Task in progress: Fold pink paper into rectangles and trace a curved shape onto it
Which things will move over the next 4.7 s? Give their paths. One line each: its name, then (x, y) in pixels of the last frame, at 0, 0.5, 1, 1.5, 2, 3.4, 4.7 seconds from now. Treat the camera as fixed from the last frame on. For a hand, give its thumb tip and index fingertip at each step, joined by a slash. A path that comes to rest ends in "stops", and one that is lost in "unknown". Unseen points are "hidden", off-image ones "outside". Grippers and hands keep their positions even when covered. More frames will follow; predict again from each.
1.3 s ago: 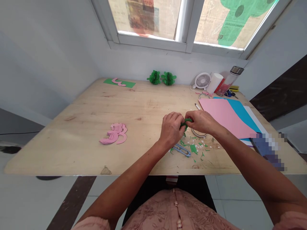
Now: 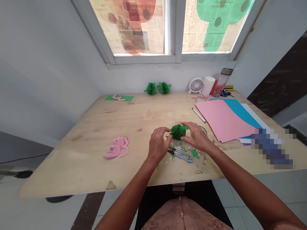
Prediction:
left hand: (169, 136)/(170, 132) (172, 131)/(174, 132) (170, 129)/(172, 130) (170, 128)/(172, 130) (172, 128)/(174, 129) (176, 141)/(174, 124) (173, 134)/(175, 126)
right hand: (182, 137)/(180, 125) (181, 135)/(178, 126) (178, 135)/(177, 122) (175, 134)/(173, 125) (175, 134)/(173, 126) (192, 143)/(192, 127) (192, 136)/(190, 130)

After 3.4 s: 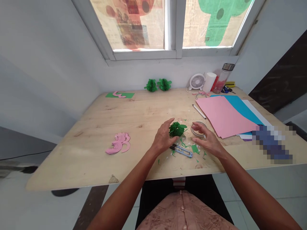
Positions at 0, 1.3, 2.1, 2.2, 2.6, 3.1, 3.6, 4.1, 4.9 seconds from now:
left hand: (176, 137)/(175, 120) (173, 130)/(175, 122) (171, 132)/(173, 125) (171, 133)/(173, 127) (169, 136)/(174, 130) (169, 137)/(173, 130) (173, 132)/(172, 126) stops
right hand: (192, 138)/(192, 123) (193, 132)/(190, 126) (182, 131)/(181, 133) (182, 132)/(181, 134) (182, 133)/(180, 136) (181, 133)/(179, 131) (187, 133)/(185, 130) (185, 128)/(184, 128) (182, 126)/(181, 126)

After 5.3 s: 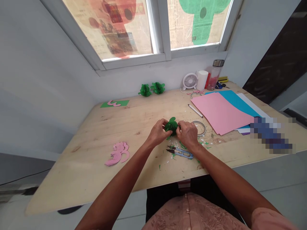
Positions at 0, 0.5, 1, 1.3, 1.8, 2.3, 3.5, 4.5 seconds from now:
left hand: (171, 133)/(169, 127) (171, 132)/(169, 127) (170, 133)/(168, 127) (169, 133)/(168, 127) (170, 132)/(169, 126) (170, 136)/(168, 122) (165, 130)/(164, 123) (164, 131)/(163, 123)
right hand: (179, 128)/(178, 127) (187, 132)/(184, 128) (182, 131)/(181, 132) (182, 131)/(181, 132) (188, 131)/(186, 128) (176, 132)/(172, 120) (177, 129)/(173, 121) (178, 126)/(176, 127)

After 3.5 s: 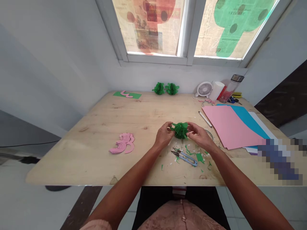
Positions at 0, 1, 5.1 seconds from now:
right hand: (187, 133)/(184, 124) (188, 131)/(185, 131) unknown

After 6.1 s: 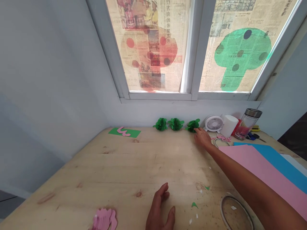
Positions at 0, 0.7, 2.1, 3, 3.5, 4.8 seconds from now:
thin tape roll: (236, 215) (236, 215) (236, 215) (236, 215) (236, 215) (214, 203)
left hand: (169, 207)/(165, 188) (174, 212)/(171, 189) (165, 174)/(165, 168) outside outside (215, 221)/(217, 228)

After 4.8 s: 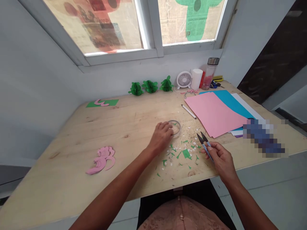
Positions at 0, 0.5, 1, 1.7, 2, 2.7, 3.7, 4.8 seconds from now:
blue thread snips: (205, 146) (192, 149) (191, 154) (190, 163) (195, 158) (192, 157) (190, 158) (194, 158)
thin tape roll: (173, 127) (157, 131) stops
left hand: (173, 135)/(174, 138) (191, 144)/(188, 141) (185, 141)/(181, 144) (185, 146)/(180, 150) (185, 152)/(185, 150) (184, 148)/(182, 152) (182, 149)/(182, 150) (173, 156)/(175, 156)
right hand: (207, 145)/(205, 145) (193, 147)/(191, 148) (192, 153)/(190, 154) (194, 163)/(190, 165) (197, 160)/(194, 159) (194, 156)/(191, 156) (191, 158)/(189, 157) (195, 157)/(193, 157)

